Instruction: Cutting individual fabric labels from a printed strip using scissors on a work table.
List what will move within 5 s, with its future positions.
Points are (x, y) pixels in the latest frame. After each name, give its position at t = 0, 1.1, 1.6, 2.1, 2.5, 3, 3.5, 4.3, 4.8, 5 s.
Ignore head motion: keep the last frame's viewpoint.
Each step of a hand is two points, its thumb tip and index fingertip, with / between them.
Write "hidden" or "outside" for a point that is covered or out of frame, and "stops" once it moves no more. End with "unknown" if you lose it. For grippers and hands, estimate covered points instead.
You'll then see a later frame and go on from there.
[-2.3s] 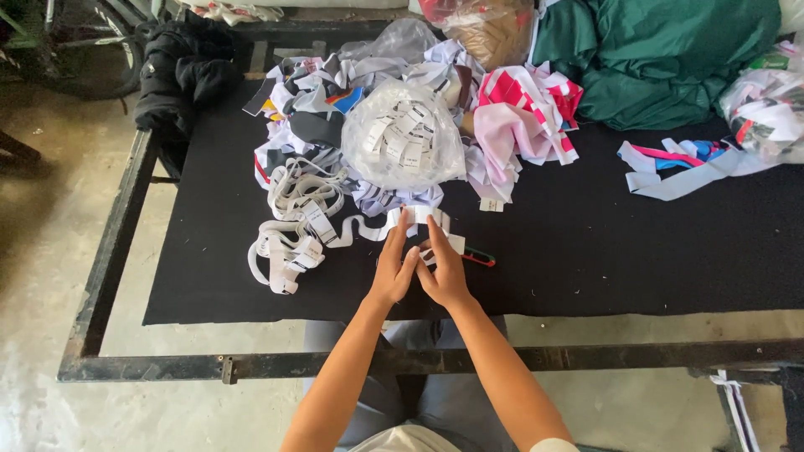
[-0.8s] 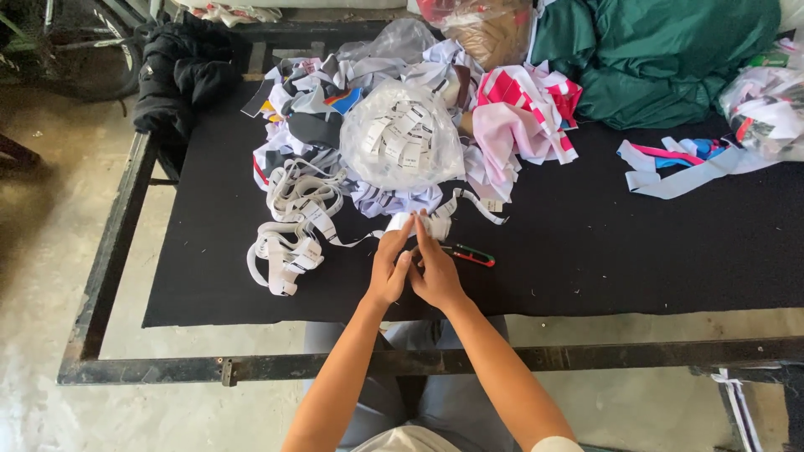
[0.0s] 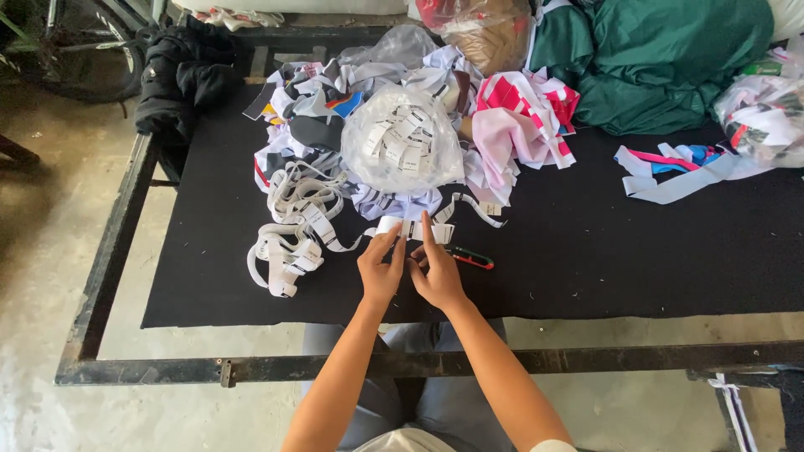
long white printed label strip: (402, 229) (402, 229) (402, 224) (406, 238) (406, 240) (411, 239) (413, 239) (403, 248) stops
left hand: (404, 240)/(398, 223) (385, 238)/(386, 231) (364, 233)/(363, 227) (365, 231)/(346, 213) (414, 245)/(402, 213) (389, 238)/(394, 222) stops
right hand: (409, 260)/(423, 216) (423, 249)/(437, 212) (449, 240)/(470, 207) (456, 239)/(482, 208) (417, 258)/(416, 219) (435, 246)/(451, 209) (459, 237)/(482, 207) (412, 261)/(412, 224) stops

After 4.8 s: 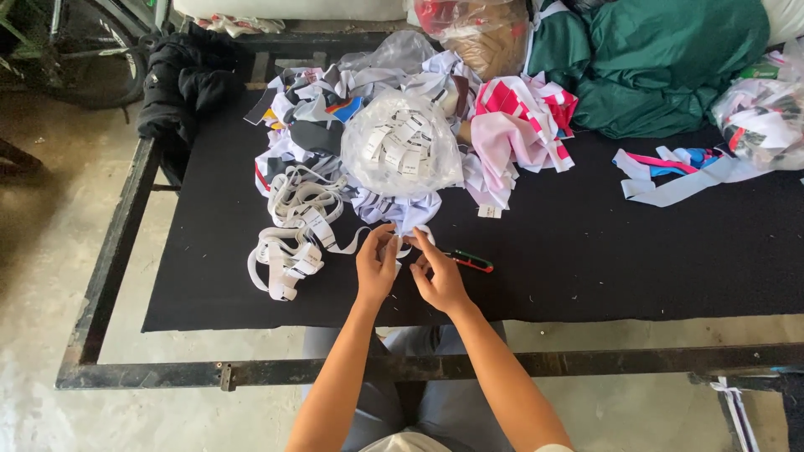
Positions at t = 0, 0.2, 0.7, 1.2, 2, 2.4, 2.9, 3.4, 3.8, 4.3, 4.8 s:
left hand: (394, 240)/(395, 228) (392, 239)/(395, 227) (387, 235)/(386, 221) (393, 236)/(390, 222) (394, 240)/(391, 225) (400, 243)/(396, 226) (399, 247)/(399, 230) (397, 248)/(400, 234) (390, 242)/(394, 234) (379, 238)/(380, 229) (416, 256)/(416, 230)
right hand: (415, 264)/(416, 227) (414, 263)/(416, 227) (414, 263)/(417, 227) (413, 267)/(414, 227) (405, 270)/(401, 235) (409, 266)/(404, 236) (426, 253)/(429, 230) (447, 244)/(452, 217) (451, 243)/(455, 217) (449, 243)/(455, 218) (424, 253)/(415, 244)

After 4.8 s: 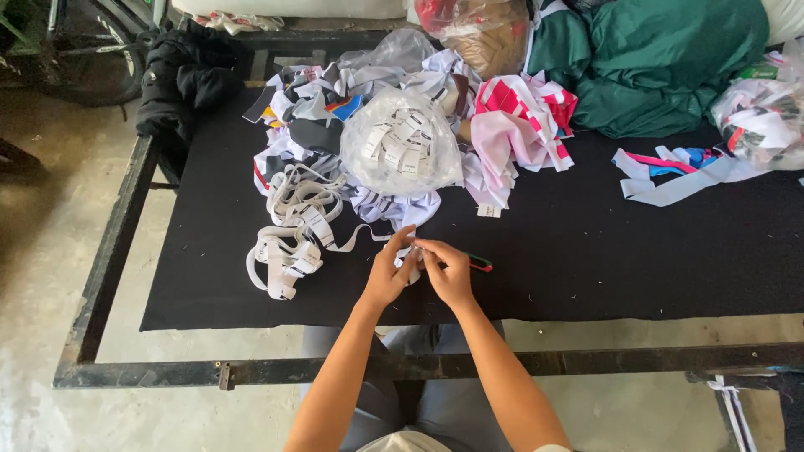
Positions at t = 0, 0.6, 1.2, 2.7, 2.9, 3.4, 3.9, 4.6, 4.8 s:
long white printed label strip: (404, 257) (400, 263) (372, 249) (404, 248) (414, 256) (420, 255) (425, 255) (405, 246) (393, 237)
red and green thread snips: (477, 262) (461, 246) (449, 234) (441, 252) (446, 252) (450, 248) (457, 245) (454, 243) (446, 243)
left hand: (414, 253)/(415, 227) (393, 238)/(400, 230) (353, 229)/(343, 216) (403, 248)/(384, 211) (418, 258)/(408, 222) (422, 262)/(418, 227) (424, 268)/(426, 235) (407, 248)/(409, 231) (392, 239)/(380, 211)
right hand: (422, 250)/(414, 241) (436, 253)/(443, 239) (450, 236)/(446, 234) (425, 248)/(432, 229) (427, 247)/(430, 243) (439, 240)/(441, 239) (445, 240)/(453, 233) (446, 239)/(451, 232) (437, 241)/(438, 236)

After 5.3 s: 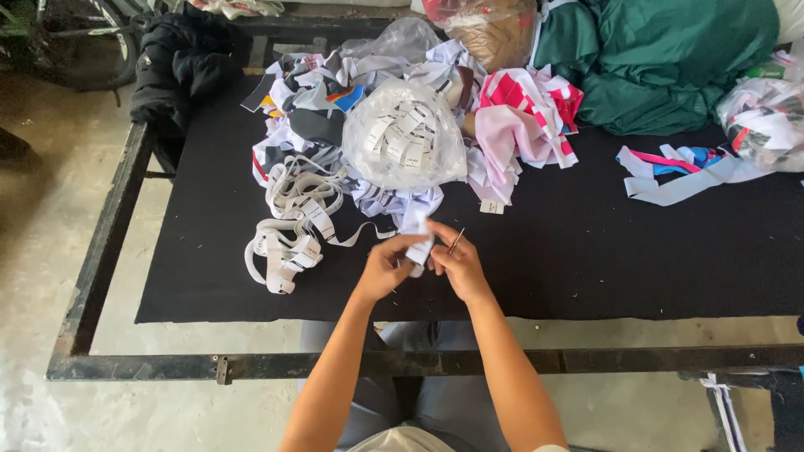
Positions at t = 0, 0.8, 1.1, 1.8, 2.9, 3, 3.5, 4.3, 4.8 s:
red and green thread snips: (454, 244) (476, 245) (481, 242) (475, 241) (444, 239) (445, 238) (449, 239) (436, 243) (435, 243)
left hand: (414, 263)/(426, 236) (410, 262)/(426, 240) (412, 262)/(430, 243) (418, 265)/(429, 243) (410, 250)/(404, 219) (411, 250)/(405, 219) (413, 254)/(409, 222) (422, 259)/(424, 225) (421, 259)/(422, 226)
right hand: (433, 252)/(432, 223) (463, 234)/(451, 215) (462, 232)/(456, 213) (457, 235)/(453, 217) (442, 239)/(441, 236) (442, 238)/(439, 234) (450, 228)/(449, 242) (436, 233)/(436, 248) (436, 233)/(436, 248)

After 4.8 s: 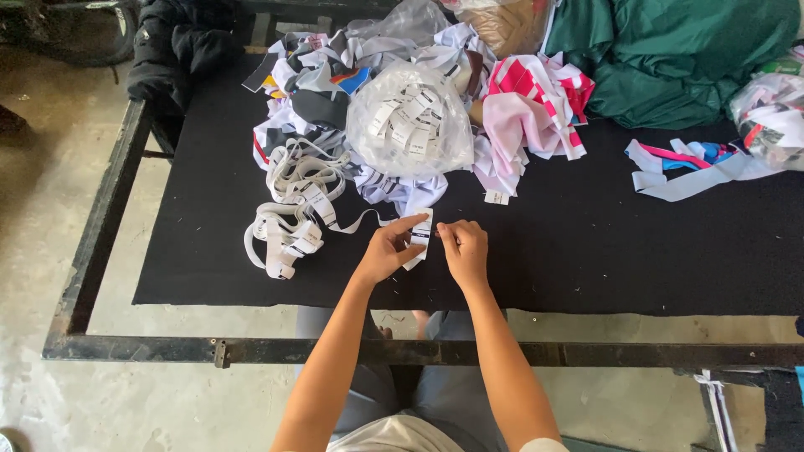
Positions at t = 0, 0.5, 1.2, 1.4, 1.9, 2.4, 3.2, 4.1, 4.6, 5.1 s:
red and green thread snips: (438, 232) (438, 231) (433, 231) (434, 230) (456, 223) (459, 258) stops
single white fabric label: hidden hidden hidden hidden hidden (428, 224) (451, 212) (461, 213) (444, 160) (413, 116)
left hand: (423, 248)/(426, 214) (423, 248)/(426, 214) (423, 250)/(427, 216) (424, 250)/(427, 216) (417, 248)/(420, 208) (425, 255)/(434, 222) (430, 252)/(439, 230) (418, 236)/(420, 228) stops
right hand: (439, 222)/(439, 237) (440, 222)/(440, 237) (437, 223)/(439, 237) (437, 224)/(439, 237) (461, 215)/(461, 228) (435, 236)/(435, 210) (444, 227)/(448, 212) (456, 225)/(467, 203) (430, 181)/(441, 156) (409, 128)/(412, 102)

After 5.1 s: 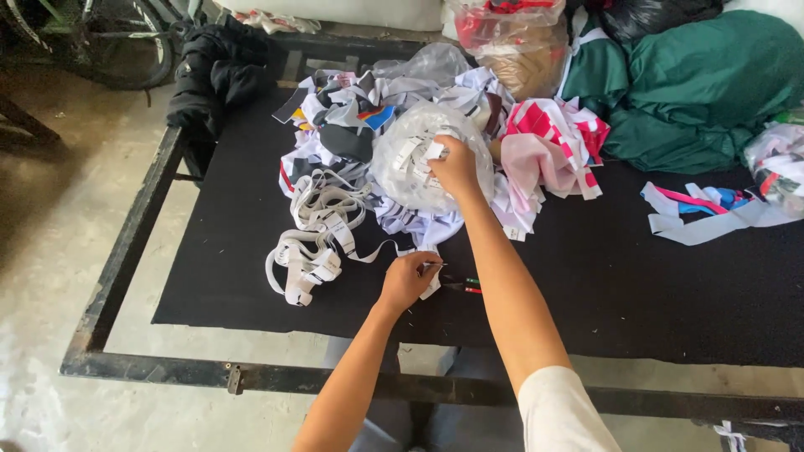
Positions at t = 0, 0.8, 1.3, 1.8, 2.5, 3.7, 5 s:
long white printed label strip: (428, 275) (427, 273) (426, 275) (433, 276) (435, 281) (456, 271) (448, 272)
single white fabric label: (435, 151) (456, 159) stops
left hand: (436, 267)/(441, 261) (432, 258)/(435, 254) (431, 261)/(428, 253) (438, 268)/(436, 262) (443, 275)/(435, 269) (452, 288)/(448, 277) (456, 294)/(452, 251)
right hand: (430, 163)/(434, 138) (438, 191)/(435, 180) (431, 272)/(431, 249) (437, 279)/(439, 273) (450, 271)/(446, 269) (492, 258)/(490, 254) (474, 263)/(472, 258)

